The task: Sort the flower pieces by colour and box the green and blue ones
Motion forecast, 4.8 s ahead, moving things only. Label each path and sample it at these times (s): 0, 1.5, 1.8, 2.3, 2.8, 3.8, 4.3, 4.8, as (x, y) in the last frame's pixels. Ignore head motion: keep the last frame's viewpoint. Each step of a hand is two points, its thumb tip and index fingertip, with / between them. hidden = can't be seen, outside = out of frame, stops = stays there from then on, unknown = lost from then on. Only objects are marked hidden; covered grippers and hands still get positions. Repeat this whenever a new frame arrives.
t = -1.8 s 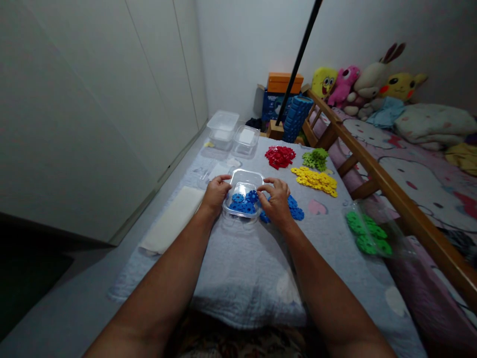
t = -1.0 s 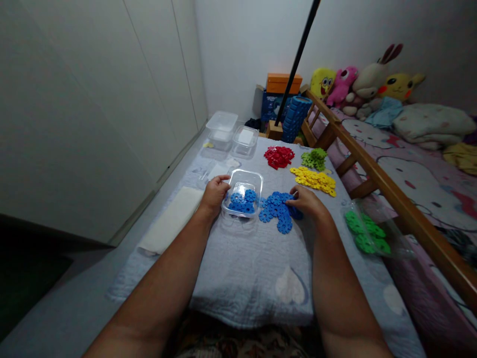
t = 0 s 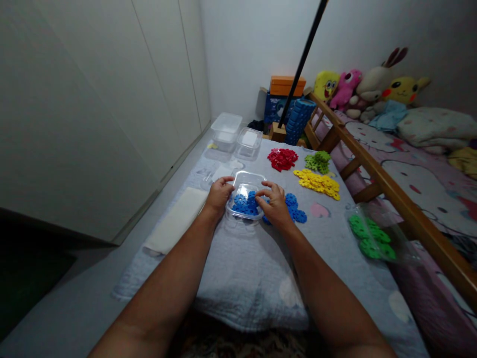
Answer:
blue flower piece: hidden (276, 192) (258, 190) (251, 194) hidden hidden hidden hidden
blue flower piece: hidden hidden hidden hidden (274, 210) (255, 193) (254, 195) hidden
right hand: (257, 198)/(253, 198) (281, 191)/(278, 193) (264, 187)/(261, 188) (258, 190)/(253, 188) (270, 220)/(267, 210) (259, 193)/(255, 192) (264, 190)/(259, 188) (290, 199)/(292, 194)

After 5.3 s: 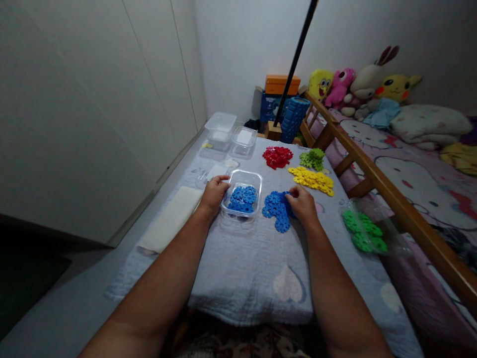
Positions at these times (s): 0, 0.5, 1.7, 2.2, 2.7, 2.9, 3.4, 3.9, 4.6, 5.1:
blue flower piece: (285, 196) (260, 189) hidden hidden hidden hidden hidden hidden hidden hidden
blue flower piece: hidden hidden (294, 209) (294, 209) (295, 209) (297, 208) (274, 197) (249, 201) hidden hidden
right hand: (286, 195)/(288, 194) (264, 187)/(263, 185) (287, 211)/(289, 208) (287, 208)/(288, 205) (289, 213)/(290, 207) (293, 210)/(292, 207) (278, 196)/(273, 194) (255, 201)/(250, 199) (288, 208)/(293, 205) (289, 211)/(293, 211)

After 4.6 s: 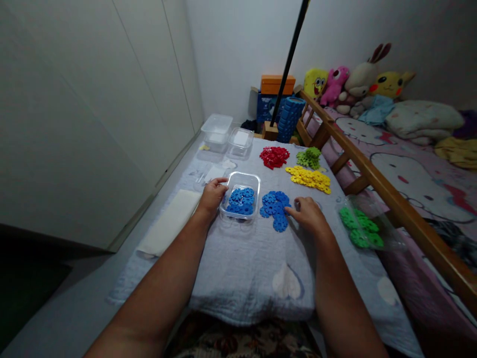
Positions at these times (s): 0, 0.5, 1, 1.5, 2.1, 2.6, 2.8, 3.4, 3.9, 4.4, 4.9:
blue flower piece: (288, 210) (288, 209) (283, 192) (245, 191) hidden hidden hidden hidden hidden hidden hidden
blue flower piece: hidden hidden hidden hidden (284, 201) (285, 204) (284, 203) (264, 187) (245, 191) stops
right hand: (286, 208)/(291, 205) (287, 210)/(291, 210) (285, 195)/(288, 196) (251, 189)/(249, 191) (281, 202)/(285, 195) (283, 209)/(288, 207) (284, 207)/(288, 207) (268, 188)/(269, 189) (249, 191)/(244, 191) (264, 186)/(261, 180) (278, 202)/(283, 198)

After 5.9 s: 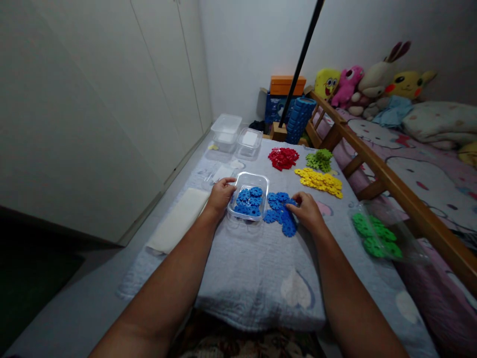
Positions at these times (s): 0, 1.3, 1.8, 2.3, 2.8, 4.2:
blue flower piece: (291, 203) (255, 192) hidden hidden hidden hidden
right hand: (288, 205)/(291, 202) (270, 187)/(265, 184) (282, 203)/(284, 198) (283, 203)/(282, 197) (280, 199)/(284, 194) (286, 198)/(284, 194)

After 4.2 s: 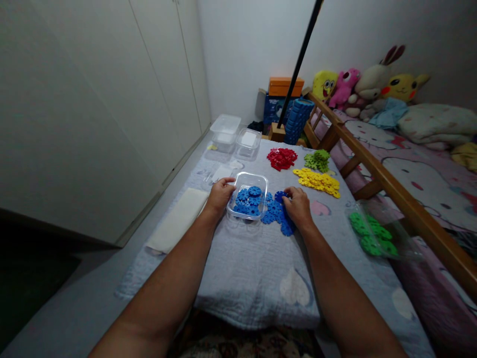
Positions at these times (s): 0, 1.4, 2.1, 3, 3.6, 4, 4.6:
blue flower piece: (285, 195) (255, 193) hidden hidden hidden hidden hidden
blue flower piece: hidden hidden (277, 205) (275, 205) (273, 203) (267, 191) (247, 195)
right hand: (285, 197)/(283, 194) (267, 192)/(263, 185) (278, 203)/(279, 199) (275, 208)/(275, 204) (274, 203)/(276, 204) (269, 190)/(270, 186) (253, 195)/(248, 194)

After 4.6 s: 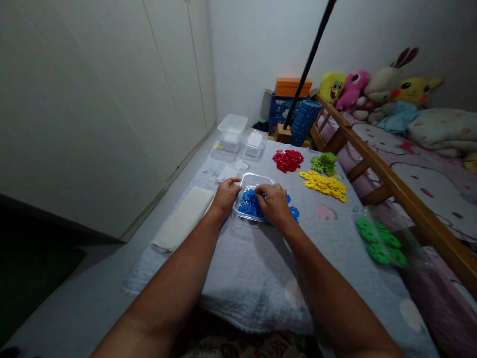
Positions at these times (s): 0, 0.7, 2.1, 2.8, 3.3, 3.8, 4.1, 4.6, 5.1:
blue flower piece: hidden (284, 198) (284, 198) (285, 199) (268, 186) (254, 196) hidden hidden hidden
right hand: (259, 196)/(254, 195) (283, 208)/(284, 201) (285, 202)/(282, 199) (285, 202)/(286, 199) (273, 186)/(272, 187) (259, 196)/(254, 194) (271, 194)/(267, 191) (286, 209)/(292, 207) (286, 211)/(286, 208)

